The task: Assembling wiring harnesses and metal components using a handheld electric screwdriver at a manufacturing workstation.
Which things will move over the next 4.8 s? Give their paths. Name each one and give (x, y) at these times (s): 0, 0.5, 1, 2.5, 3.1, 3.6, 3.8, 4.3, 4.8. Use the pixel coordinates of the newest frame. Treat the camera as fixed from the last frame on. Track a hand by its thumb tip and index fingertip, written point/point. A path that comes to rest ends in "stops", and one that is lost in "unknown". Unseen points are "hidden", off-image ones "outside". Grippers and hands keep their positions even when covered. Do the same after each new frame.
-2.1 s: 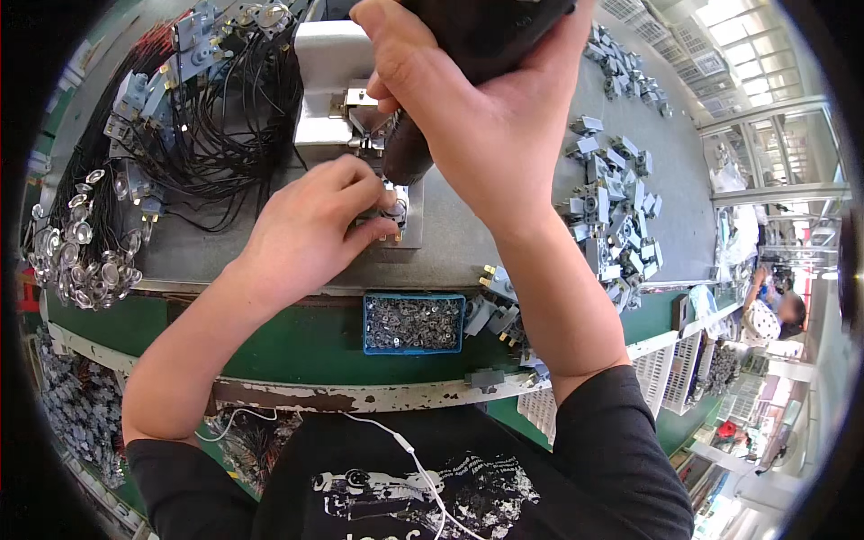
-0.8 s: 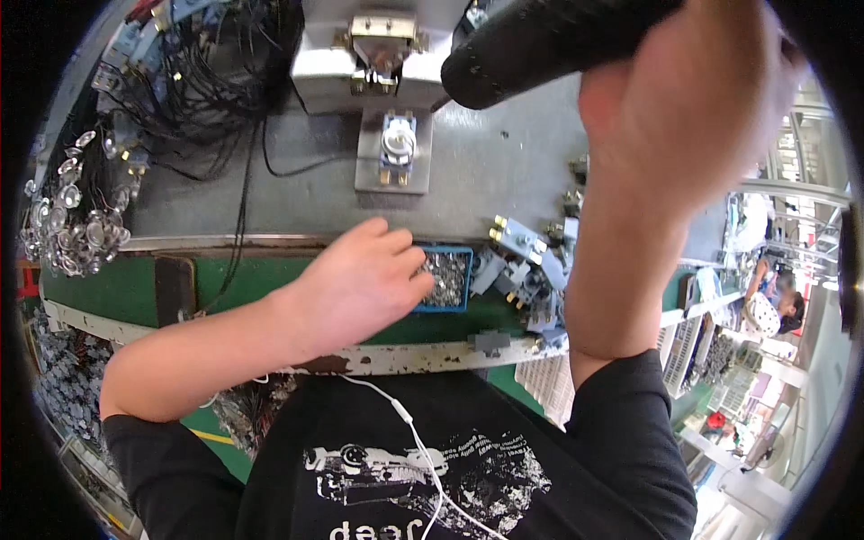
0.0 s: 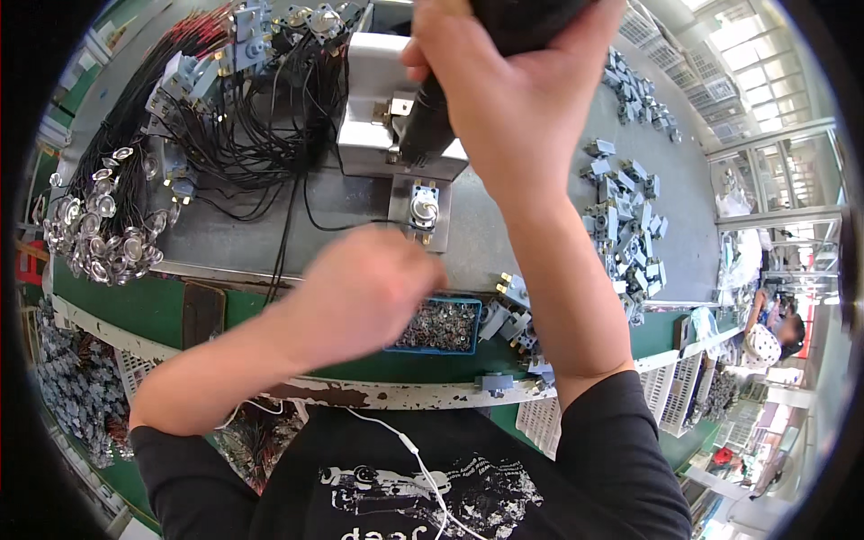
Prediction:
black electric screwdriver: (479, 34) (598, 116) (568, 107) (570, 92) stops
blue-grey thermostat housing: (424, 213) (422, 213) (420, 220) (309, 96) hidden hidden hidden hidden hidden
blue-grey thermostat housing: hidden hidden hidden hidden (614, 199) (425, 224) (421, 211) (428, 210) (428, 210)
metal sensor capsule with black lead: hidden hidden hidden (236, 346) (236, 346) (279, 369) (301, 379) (370, 405) (477, 256)
left hand: (416, 289)/(423, 284) (417, 231)/(410, 217) (416, 233)/(413, 204) (303, 187)/(313, 149) (138, 162)/(128, 124) (251, 328)/(245, 309) (239, 309)/(257, 286) (332, 296)/(345, 287) (350, 253)/(369, 242)
right hand: outside (490, 57)/(548, 30) (457, 77)/(497, 50) (701, 104)/(770, 105) (604, 216)/(608, 175) (418, 259)/(422, 182) (416, 245)/(425, 175) (378, 364)/(363, 317) (457, 263)/(438, 245)

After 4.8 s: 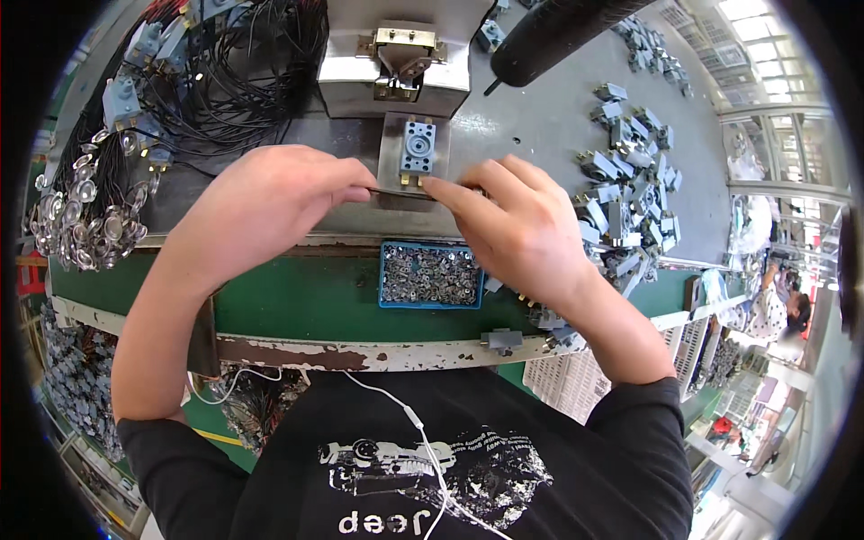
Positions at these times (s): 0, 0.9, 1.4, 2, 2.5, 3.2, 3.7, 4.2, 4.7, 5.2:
black electric screwdriver: (574, 20) (574, 20) (574, 20) (574, 20) (545, 12) outside outside outside outside (536, 8)
metal sensor capsule with black lead: (473, 197) (425, 231) (446, 217) (402, 191) (414, 154) (414, 154) (419, 152) (413, 152) stops
left hand: (333, 205)/(352, 191) (356, 220)/(362, 207) (370, 220)/(398, 212) (379, 221)/(385, 195) (394, 176)/(396, 156) (398, 174)/(398, 152) (405, 174)/(402, 153) stops
right hand: (452, 209)/(429, 189) (432, 218)/(408, 209) (444, 235)/(423, 193) (480, 183)/(472, 158) unknown

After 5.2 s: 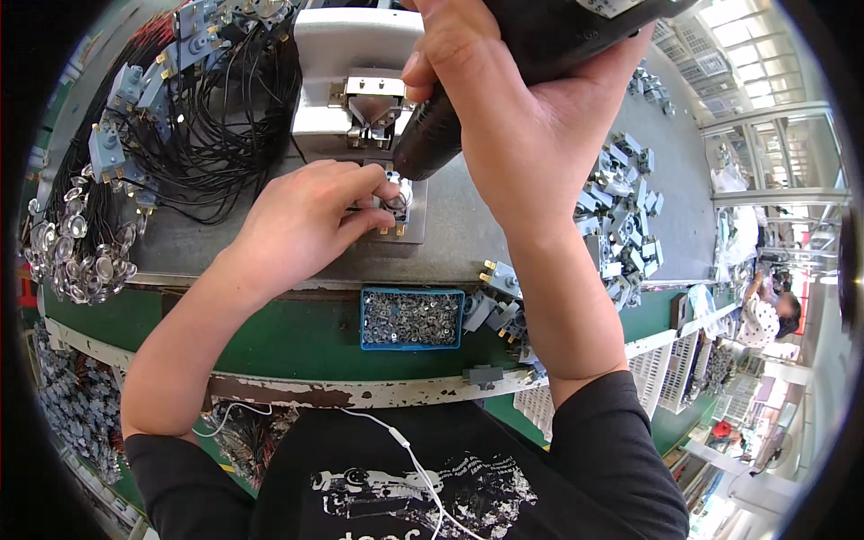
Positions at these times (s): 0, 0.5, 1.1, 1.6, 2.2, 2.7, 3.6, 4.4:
black electric screwdriver: (520, 47) (531, 54) (524, 48) (485, 58) (569, 73) outside (619, 119) (570, 103)
left hand: (389, 220)/(381, 197) (390, 220)/(379, 196) (389, 224)/(380, 199) (389, 219)/(382, 195) (396, 322)/(402, 316) (402, 338)/(408, 331) (391, 221)/(383, 207) (394, 220)/(390, 185)
right hand: (394, 37)/outside (418, 23)/outside (408, 12)/outside (384, 11)/outside (569, 13)/outside unknown

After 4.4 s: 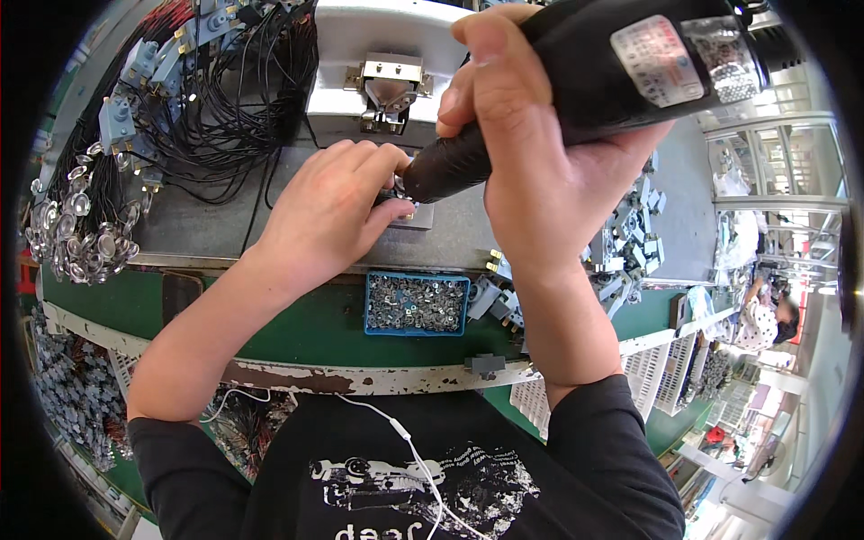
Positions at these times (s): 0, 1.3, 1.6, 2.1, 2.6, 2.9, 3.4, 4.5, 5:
black electric screwdriver: (581, 94) (623, 124) (637, 137) (622, 115) (615, 114) (618, 115) (587, 85) (579, 35) (579, 35)
left hand: (402, 205)/(400, 169) (405, 201)/(391, 188) (406, 202)/(392, 188) (408, 207)/(397, 189) (403, 206)/(405, 172) (403, 207)/(404, 175) (402, 203)/(408, 165) (359, 205)/(383, 168) (156, 62)/(157, 46)
right hand: outside (603, 48)/(561, 24) (608, 65)/(568, 27) (562, 40)/outside (562, 56)/(701, 10) (558, 58)/outside (458, 64)/(486, 41) (632, 59)/(693, 12) (592, 162)/(588, 132)

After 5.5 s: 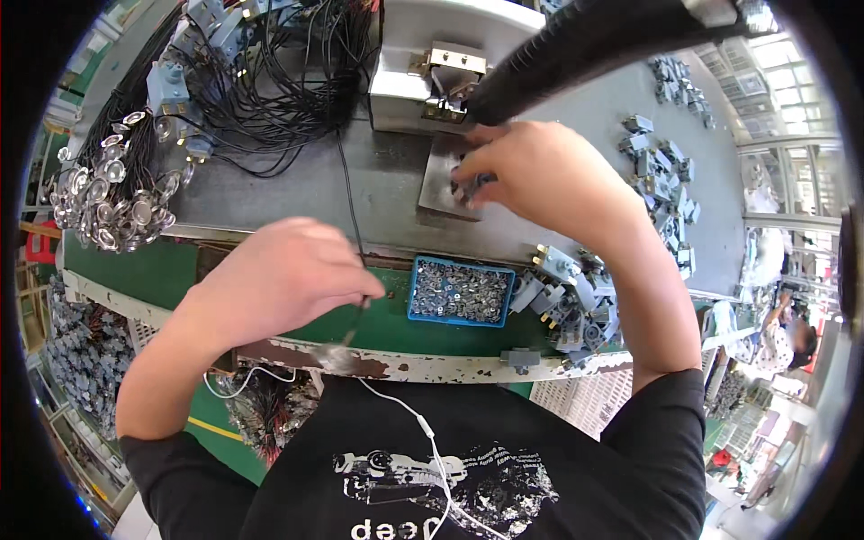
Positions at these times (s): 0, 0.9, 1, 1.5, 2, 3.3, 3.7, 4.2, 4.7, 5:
black electric screwdriver: (607, 30) (607, 30) (607, 30) (607, 30) (607, 30) (607, 30) (566, 34) (571, 14) outside (584, 32)
blue-grey thermostat housing: (470, 182) (453, 178) (452, 181) (462, 177) stops
metal sensor capsule with black lead: (335, 358) (454, 291) (459, 291) (532, 233) (487, 249) (448, 170) (465, 173) stops
left hand: (345, 304)/(363, 294) (393, 270)/(432, 268) (396, 271)/(434, 266) (398, 220)/(425, 210) (417, 230)/(426, 215) (415, 208)/(445, 167) (434, 186)/(444, 170) (449, 193)/(450, 172) stops
right hand: (485, 208)/(464, 177) (456, 212)/(435, 167) (460, 209)/(439, 164) (483, 253)/(481, 231) (481, 236)/(456, 225) (753, 83)/(749, 65) outside outside unknown

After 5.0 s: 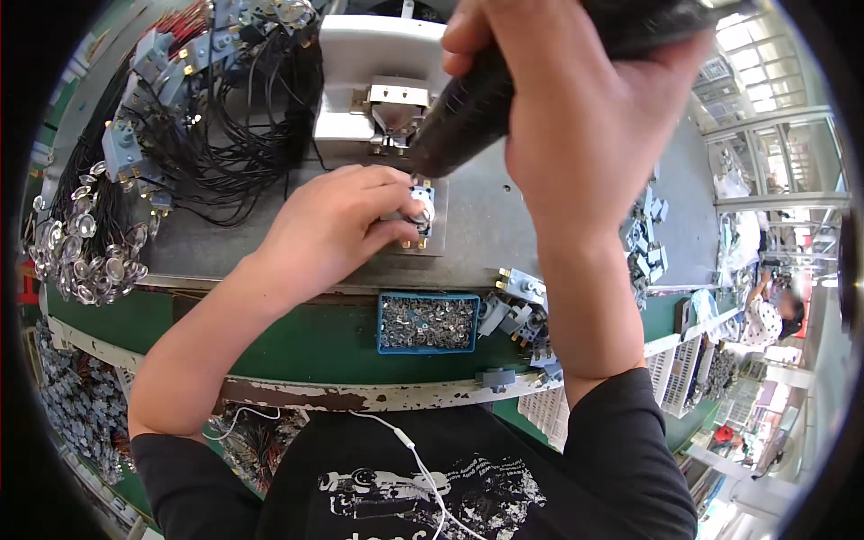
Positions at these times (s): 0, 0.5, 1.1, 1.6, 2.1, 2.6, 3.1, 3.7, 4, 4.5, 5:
black electric screwdriver: (540, 47) (520, 69) (491, 66) (441, 99) (606, 60) (452, 2) (557, 68) (576, 105) (575, 104) (611, 121) (545, 108)
left hand: (407, 235)/(405, 212) (401, 236)/(400, 211) (401, 235)/(399, 205) (400, 238)/(398, 212) (405, 345)/(404, 340) (414, 340)/(433, 333) (372, 242)/(396, 231) (403, 237)/(400, 229) (408, 234)/(405, 206) (409, 234)/(412, 200) (408, 233)/(411, 192)
right hand: outside (443, 3)/outside (395, 31)/outside (402, 46)/outside (565, 17)/(675, 8) outside (484, 12)/outside (519, 90)/(605, 43) (484, 87)/(560, 29) (467, 105)/(520, 45) (439, 102)/(466, 73)

